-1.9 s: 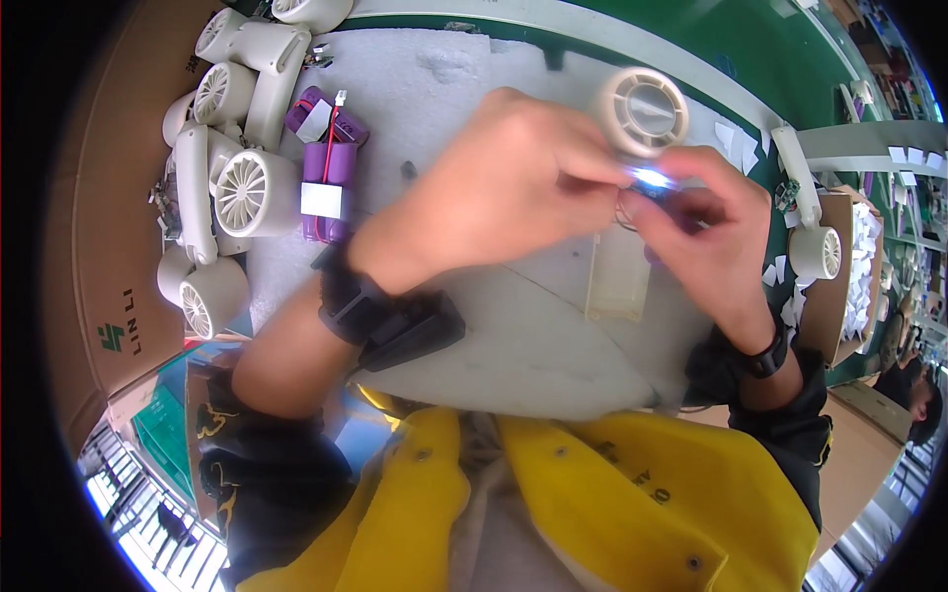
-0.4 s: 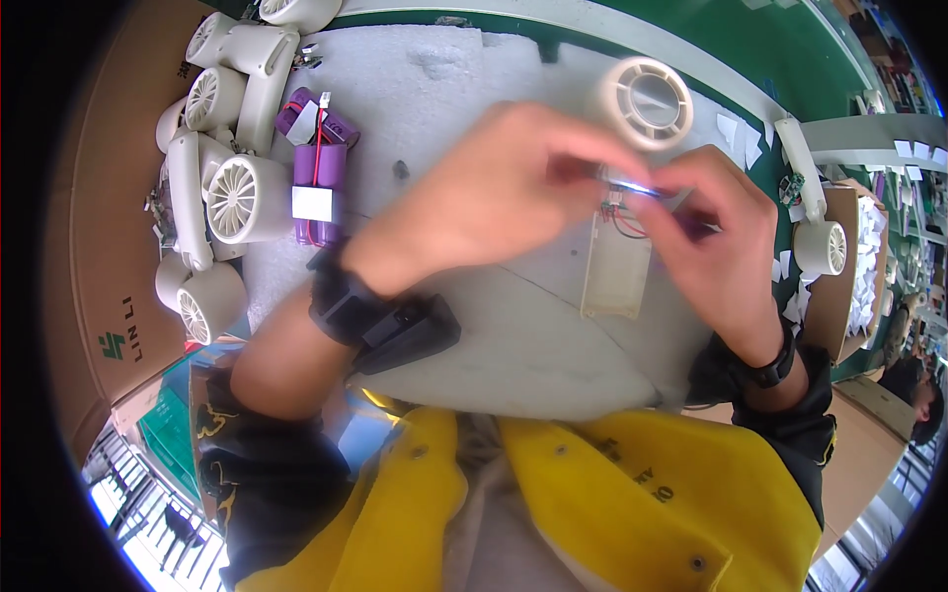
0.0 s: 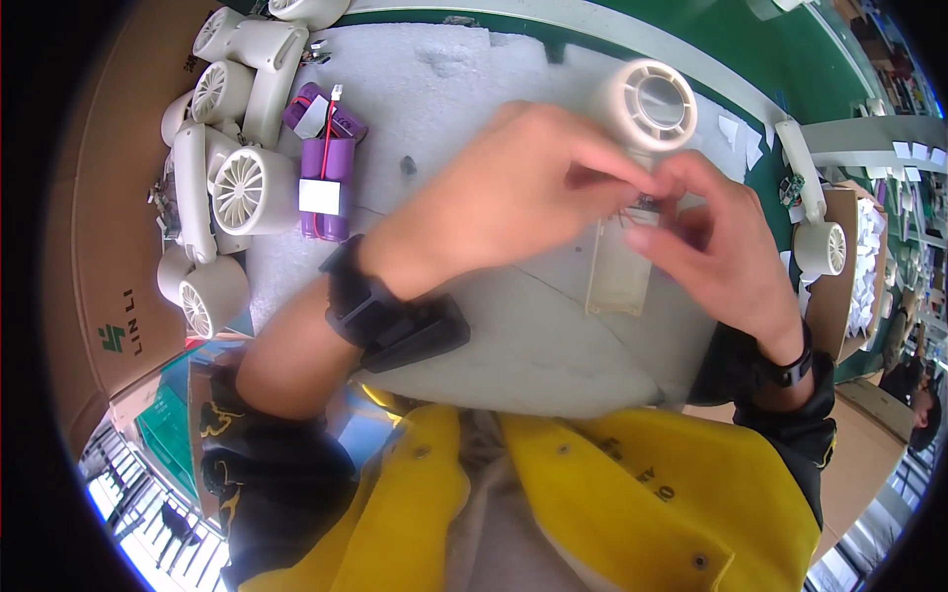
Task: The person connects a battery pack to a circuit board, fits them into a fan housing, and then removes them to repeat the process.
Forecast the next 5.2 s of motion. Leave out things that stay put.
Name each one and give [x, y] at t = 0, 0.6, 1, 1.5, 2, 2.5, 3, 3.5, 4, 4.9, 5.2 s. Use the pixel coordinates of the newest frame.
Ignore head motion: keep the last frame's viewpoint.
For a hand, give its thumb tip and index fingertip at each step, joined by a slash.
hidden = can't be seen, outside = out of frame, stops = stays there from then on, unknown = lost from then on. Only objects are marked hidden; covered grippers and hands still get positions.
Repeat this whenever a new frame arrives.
white handheld fan housing: [634, 178] [602, 144] [603, 143] [601, 146] [605, 145] [603, 146] [591, 126] [589, 125] [587, 128] [594, 137] [595, 137]
purple battery pack: [667, 229] [667, 191] [659, 190] [658, 191] [657, 191] [665, 186] [657, 186] [656, 190] [655, 192] [684, 246] [679, 240]
small circuit board: [643, 204] [598, 149] [598, 150] [597, 152] [601, 151] [602, 152] [587, 132] [589, 130] [583, 132] [586, 147] [590, 152]
white backing paper: hidden [683, 186] [676, 187] [675, 187] [677, 183] [784, 77] hidden hidden hidden hidden hidden
left hand: [604, 191]/[636, 185] [566, 163]/[622, 139] [557, 167]/[608, 142] [562, 171]/[609, 146] [564, 174]/[605, 149] [568, 174]/[608, 147] [555, 156]/[595, 127] [594, 165]/[608, 129] [577, 164]/[598, 127] [578, 163]/[609, 134] [582, 163]/[613, 137]
right hand: [639, 232]/[656, 196] [687, 199]/[670, 161] [687, 214]/[689, 198] [693, 207]/[696, 197] [687, 214]/[693, 198] [750, 121]/[766, 92] [684, 228]/[657, 158] [703, 218]/[661, 169] [693, 214]/[666, 167] [703, 338]/[636, 164] [695, 330]/[657, 160]

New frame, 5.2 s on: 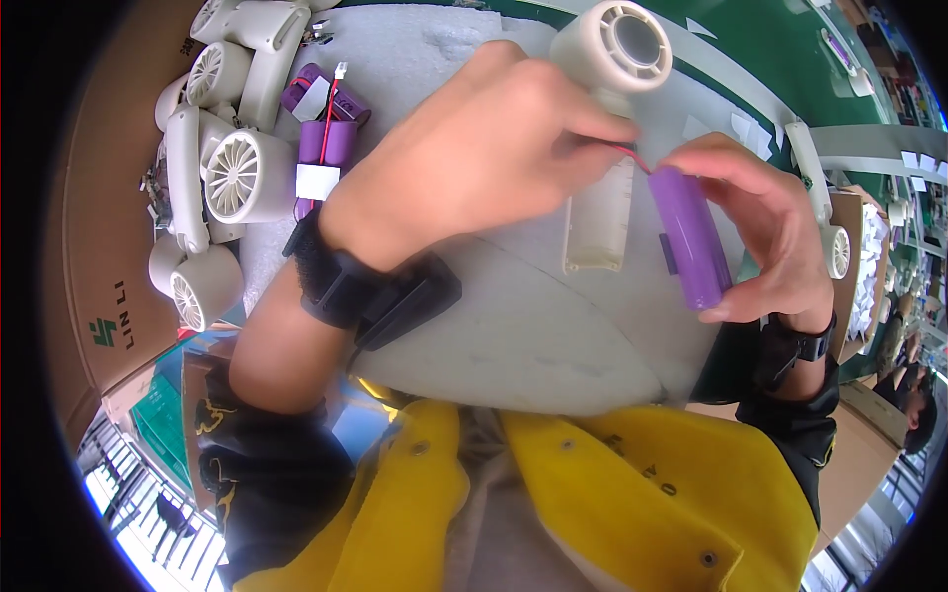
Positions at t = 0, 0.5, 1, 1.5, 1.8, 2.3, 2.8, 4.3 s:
white handheld fan housing: [606, 129] [604, 129] [605, 129] [611, 130] [609, 116] [622, 150] [645, 134] [793, 13]
purple battery pack: [689, 237] [608, 223] [607, 214] [609, 212] [598, 193] [601, 221] [623, 198] [785, 24]
purple battery pack: [324, 166] [324, 166] [324, 166] [324, 166] [324, 166] [324, 166] [324, 166] [569, 214]
white backing paper: [317, 182] [317, 182] [317, 182] [317, 182] [317, 182] [317, 182] [317, 182] [578, 206]
left hand: [591, 154]/[624, 129] [581, 150]/[626, 125] [586, 146]/[631, 123] [597, 152]/[638, 126] [586, 190]/[632, 132] [587, 212]/[621, 151] [612, 180]/[648, 126] [660, 139]/[689, 135]
right hand: [702, 328]/[668, 155] [611, 279]/[611, 174] [612, 264]/[633, 215] [602, 260]/[656, 241] [592, 255]/[639, 210] [578, 251]/[602, 165] [610, 224]/[644, 146] [673, 30]/[665, 9]

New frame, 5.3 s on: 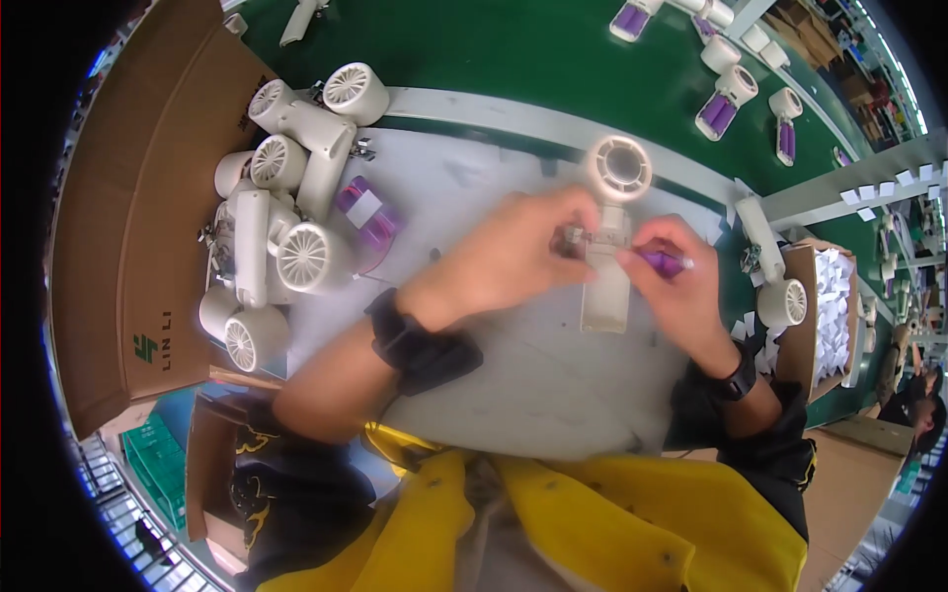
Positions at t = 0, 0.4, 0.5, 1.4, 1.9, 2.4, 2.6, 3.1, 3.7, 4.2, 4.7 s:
white handheld fan housing: [612, 229] [605, 254] stops
purple battery pack: [662, 262] [643, 291] [644, 289] [645, 291] [637, 291] [632, 283] [628, 300] [630, 320] stops
small circuit board: [578, 238] [581, 274] [585, 277] [591, 260] [581, 267] [584, 257] [585, 253] [597, 261] [603, 260] [603, 263] [615, 257]
left hand: [578, 271]/[590, 229] [582, 307]/[593, 262] [581, 307]/[596, 262] [589, 272]/[620, 261] [583, 296]/[598, 277] [602, 281]/[587, 280] [591, 285]/[595, 278] [582, 288]/[609, 254] [585, 281]/[612, 248] [586, 285]/[618, 250] [584, 279]/[631, 244]
right hand: [621, 256]/[636, 241] [603, 289]/[621, 274] [603, 290]/[620, 272] [618, 285]/[625, 255] [633, 278]/[617, 230] [614, 274]/[611, 241] [617, 276]/[616, 261] [609, 295]/[606, 282] [611, 291]/[612, 283] [610, 292]/[608, 281] [614, 280]/[621, 246]

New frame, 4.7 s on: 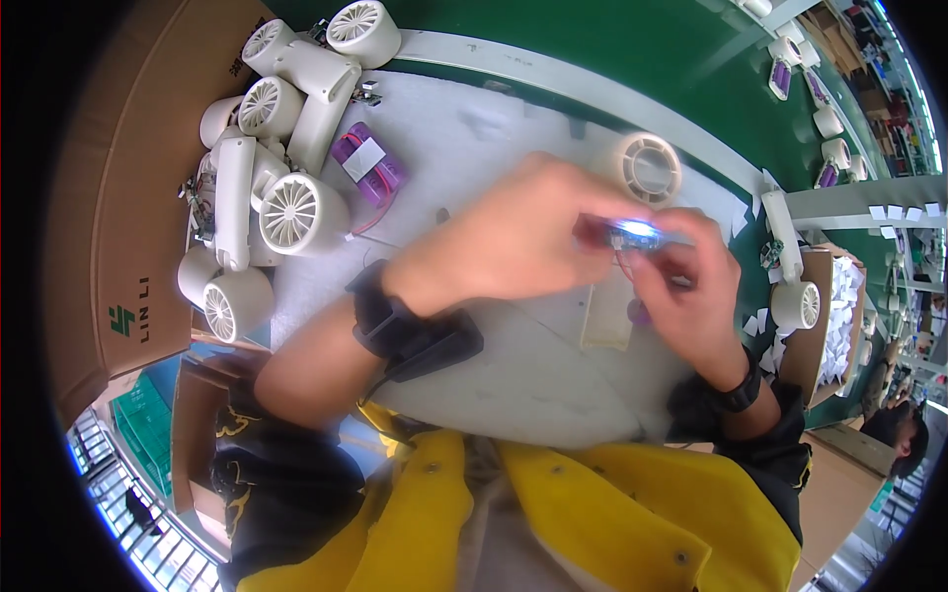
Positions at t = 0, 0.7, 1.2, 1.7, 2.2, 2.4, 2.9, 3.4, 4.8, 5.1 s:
white handheld fan housing: [628, 237] [628, 237] [628, 237] [628, 237] [628, 237] [628, 237] [610, 203] stops
purple battery pack: [644, 311] [644, 311] [644, 311] [644, 311] [644, 311] [644, 311] [654, 260] [654, 259] [666, 257] [664, 258]
small circuit board: [634, 234] [642, 235] [638, 234] [628, 243] [632, 239] [637, 244] [613, 210] stops
white backing paper: hidden hidden hidden hidden hidden hidden [670, 260] [669, 259] [690, 251] [754, 133]
left hand: [600, 256]/[654, 223] [597, 251]/[620, 230] [590, 248]/[614, 230] [591, 259]/[617, 234] [599, 241]/[627, 234] [595, 243]/[628, 242] [583, 219]/[624, 200] [573, 228]/[615, 207] [589, 228]/[628, 205] [594, 225]/[627, 204]
right hand: [629, 258]/[641, 224] [626, 260]/[642, 219] [622, 257]/[635, 220] [628, 255]/[636, 230] [630, 250]/[642, 228] [630, 284]/[645, 231] [679, 283]/[686, 260] [670, 281]/[671, 265] [714, 249]/[718, 229] [701, 234]/[715, 190]

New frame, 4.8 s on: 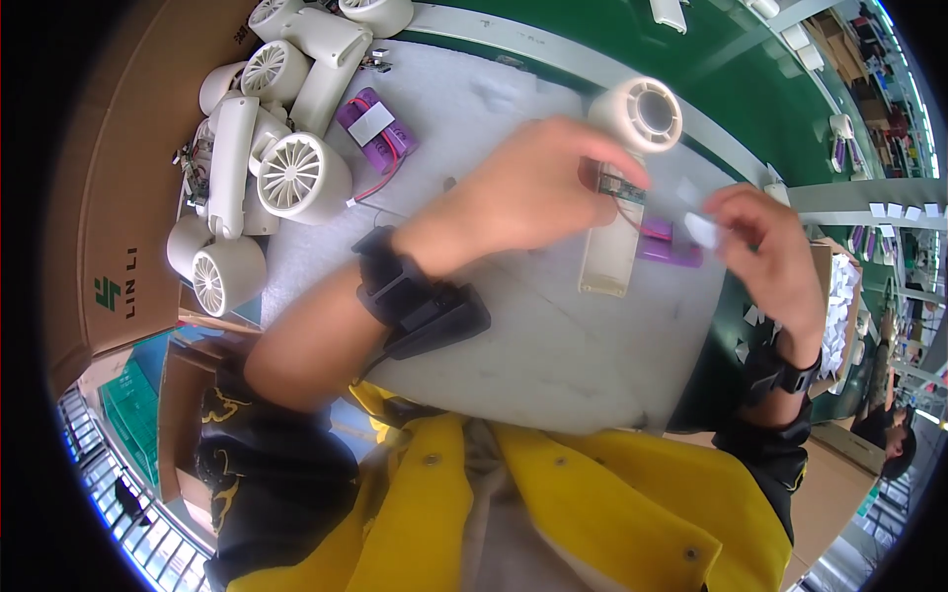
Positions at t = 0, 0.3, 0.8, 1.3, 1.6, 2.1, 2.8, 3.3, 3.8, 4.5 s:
white handheld fan housing: [624, 184] [622, 181] [624, 176] [623, 178] [621, 177] [621, 177] [623, 175] [628, 193] [612, 185] outside
purple battery pack: [670, 243] [669, 242] [674, 283] [683, 282] [642, 270] [618, 255] [614, 243] [620, 261] [598, 253] [642, 11]
small circuit board: [621, 186] [621, 187] [623, 184] [618, 187] [622, 191] [620, 192] [618, 194] [634, 213] [642, 204] hidden
white backing paper: [702, 231] [769, 119] [769, 119] [769, 119] [769, 119] [769, 119] [769, 119] [769, 119] hidden hidden
white handheld fan housing: [668, 10] [668, 10] [668, 10] [668, 10] [668, 10] [668, 10] [668, 10] [668, 10] [668, 10] [772, 101]
left hand: [596, 208]/[636, 187] [601, 205]/[635, 186] [607, 205]/[639, 179] [610, 203]/[641, 182] [612, 199]/[639, 181] [608, 197]/[643, 183] [614, 217]/[645, 181] [633, 249]/[669, 208] [639, 230]/[667, 187] [632, 181]/[643, 149]
right hand: [718, 237]/[723, 217] [706, 220]/[722, 178] [683, 306]/[654, 211] [688, 349]/[665, 218] [640, 331]/[639, 223] [622, 304]/[635, 237] [613, 290]/[648, 259] [639, 232]/[659, 211] [645, 283]/[656, 228] [769, 115]/[788, 93]

